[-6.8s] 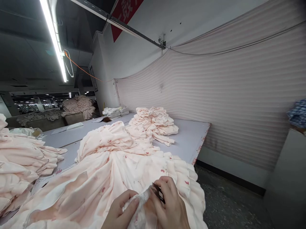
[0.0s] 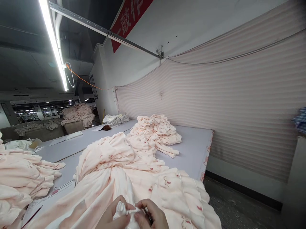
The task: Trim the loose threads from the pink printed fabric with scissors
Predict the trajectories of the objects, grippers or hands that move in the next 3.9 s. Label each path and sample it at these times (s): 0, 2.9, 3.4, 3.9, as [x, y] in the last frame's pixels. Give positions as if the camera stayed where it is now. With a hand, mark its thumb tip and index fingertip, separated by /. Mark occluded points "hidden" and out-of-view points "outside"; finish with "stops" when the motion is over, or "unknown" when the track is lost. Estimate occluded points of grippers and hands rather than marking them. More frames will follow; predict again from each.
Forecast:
small black thread snips: hidden [182, 222] [194, 222] outside
pink printed fabric: [120, 194] [121, 199] [127, 202] [130, 202]

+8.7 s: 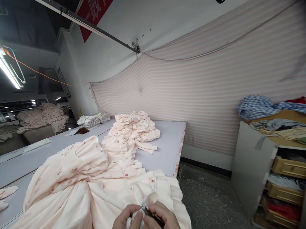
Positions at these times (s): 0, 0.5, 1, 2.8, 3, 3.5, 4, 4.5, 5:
small black thread snips: hidden hidden [159, 178] hidden outside outside [155, 213] [142, 223] [148, 225]
pink printed fabric: hidden hidden [104, 197] [93, 213] [94, 214] [94, 214] [94, 216] [95, 218] [95, 219]

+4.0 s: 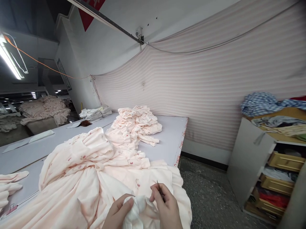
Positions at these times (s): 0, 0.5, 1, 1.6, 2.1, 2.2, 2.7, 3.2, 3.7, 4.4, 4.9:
small black thread snips: [161, 192] [150, 200] [155, 202] [156, 206] [153, 207] [153, 206] [155, 203] [184, 192] [186, 198] [175, 190] [174, 203]
pink printed fabric: [108, 193] [108, 195] [108, 196] [108, 194] [109, 194] [108, 194] [108, 191] [110, 190] [114, 184] [114, 185] [112, 192]
left hand: [136, 197]/[137, 207] [137, 203]/[138, 204] [138, 200]/[139, 204] [140, 201]/[140, 206] [141, 201]/[141, 205] [142, 201]/[143, 206] [145, 200]/[147, 203] [126, 176]/[125, 174] [151, 189]/[148, 193] [132, 201]/[138, 199] [141, 205]/[140, 215]
right hand: [151, 188]/[151, 198] [142, 195]/[140, 205] [145, 201]/[145, 200] [147, 203]/[143, 207] [146, 207]/[142, 201] [146, 207]/[141, 201] [147, 194]/[146, 196] [177, 189]/[175, 189] [175, 196]/[172, 191] [166, 184]/[171, 197] [164, 196]/[168, 208]

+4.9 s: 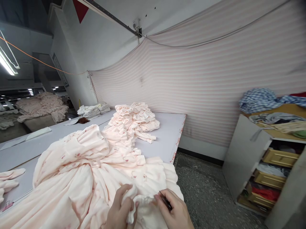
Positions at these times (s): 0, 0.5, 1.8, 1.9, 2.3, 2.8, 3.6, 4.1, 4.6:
small black thread snips: [165, 202] [161, 213] [152, 200] [156, 204] [152, 207] [150, 209] [144, 206] [160, 188] [168, 189]
pink printed fabric: [103, 191] [100, 196] [99, 195] [99, 195] [99, 193] [99, 191] [99, 193] [98, 191] [101, 203]
left hand: [132, 204]/[131, 214] [135, 216]/[136, 223] [136, 205]/[135, 208] [134, 201]/[133, 205] [138, 210]/[139, 204] [136, 203]/[135, 206] [136, 206]/[136, 207] unknown
right hand: [156, 194]/[160, 206] [155, 216]/[155, 215] [149, 201]/[147, 204] [146, 201]/[143, 202] [142, 199]/[142, 205] [142, 211]/[140, 209] [137, 208]/[137, 215] [155, 185]/[153, 191] [162, 188]/[159, 179]

